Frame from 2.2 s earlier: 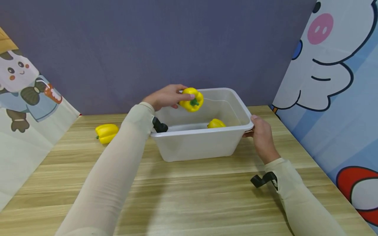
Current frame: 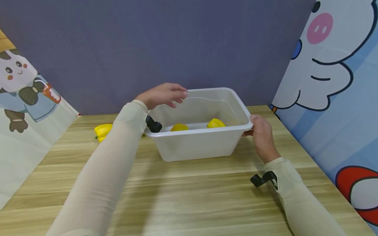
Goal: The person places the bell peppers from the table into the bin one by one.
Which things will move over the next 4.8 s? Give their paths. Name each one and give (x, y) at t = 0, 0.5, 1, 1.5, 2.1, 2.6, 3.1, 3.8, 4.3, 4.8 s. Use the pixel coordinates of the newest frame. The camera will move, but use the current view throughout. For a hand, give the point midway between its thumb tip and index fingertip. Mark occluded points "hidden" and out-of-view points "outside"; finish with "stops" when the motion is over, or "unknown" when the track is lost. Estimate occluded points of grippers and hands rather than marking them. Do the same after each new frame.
left hand: (188, 93) (185, 88) (174, 81) (158, 81) (144, 89) (142, 92) (138, 95) (138, 99) (139, 104) (134, 106)

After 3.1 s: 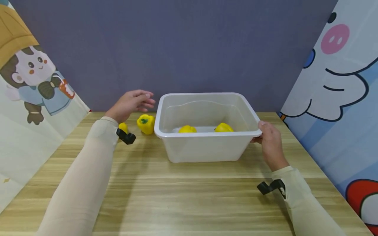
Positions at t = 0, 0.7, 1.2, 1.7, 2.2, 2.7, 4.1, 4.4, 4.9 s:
left hand: (152, 95) (150, 100) (151, 104) (146, 106) (142, 108) (141, 108) (142, 115) (142, 116) (140, 119)

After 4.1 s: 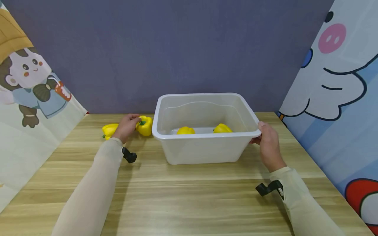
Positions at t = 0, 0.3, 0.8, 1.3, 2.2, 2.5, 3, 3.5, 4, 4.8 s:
left hand: (140, 116) (140, 117) (138, 120) (138, 122) (138, 125) (137, 125) (140, 127) (141, 127) (142, 126) (147, 126)

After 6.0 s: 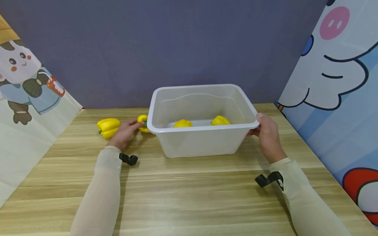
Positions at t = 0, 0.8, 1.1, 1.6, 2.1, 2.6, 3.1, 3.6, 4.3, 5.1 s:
yellow bell pepper: (144, 123) (142, 124) (143, 123) (143, 123) (143, 123) (142, 123) (141, 119) (141, 117) (140, 115) (138, 112)
left hand: (142, 120) (140, 119) (142, 120) (142, 119) (141, 118) (140, 117) (140, 115) (140, 113) (138, 108) (134, 105)

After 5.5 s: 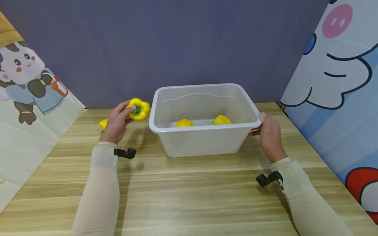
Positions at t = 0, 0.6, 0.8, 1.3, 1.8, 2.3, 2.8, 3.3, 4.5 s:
yellow bell pepper: (139, 109) (136, 107) (136, 106) (136, 103) (139, 103) (139, 101) (140, 101) (140, 100) (147, 94)
left hand: (134, 102) (133, 101) (133, 99) (132, 98) (135, 96) (134, 95) (135, 95) (136, 93) (143, 87)

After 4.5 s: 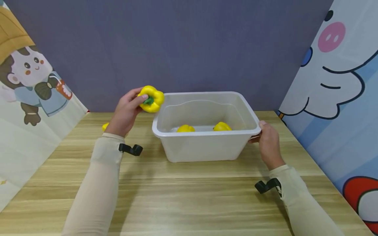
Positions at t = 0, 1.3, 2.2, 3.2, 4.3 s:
yellow bell pepper: (151, 99) (160, 90) (172, 88) (185, 87) (191, 95)
left hand: (148, 92) (159, 81) (171, 79) (186, 79) (194, 88)

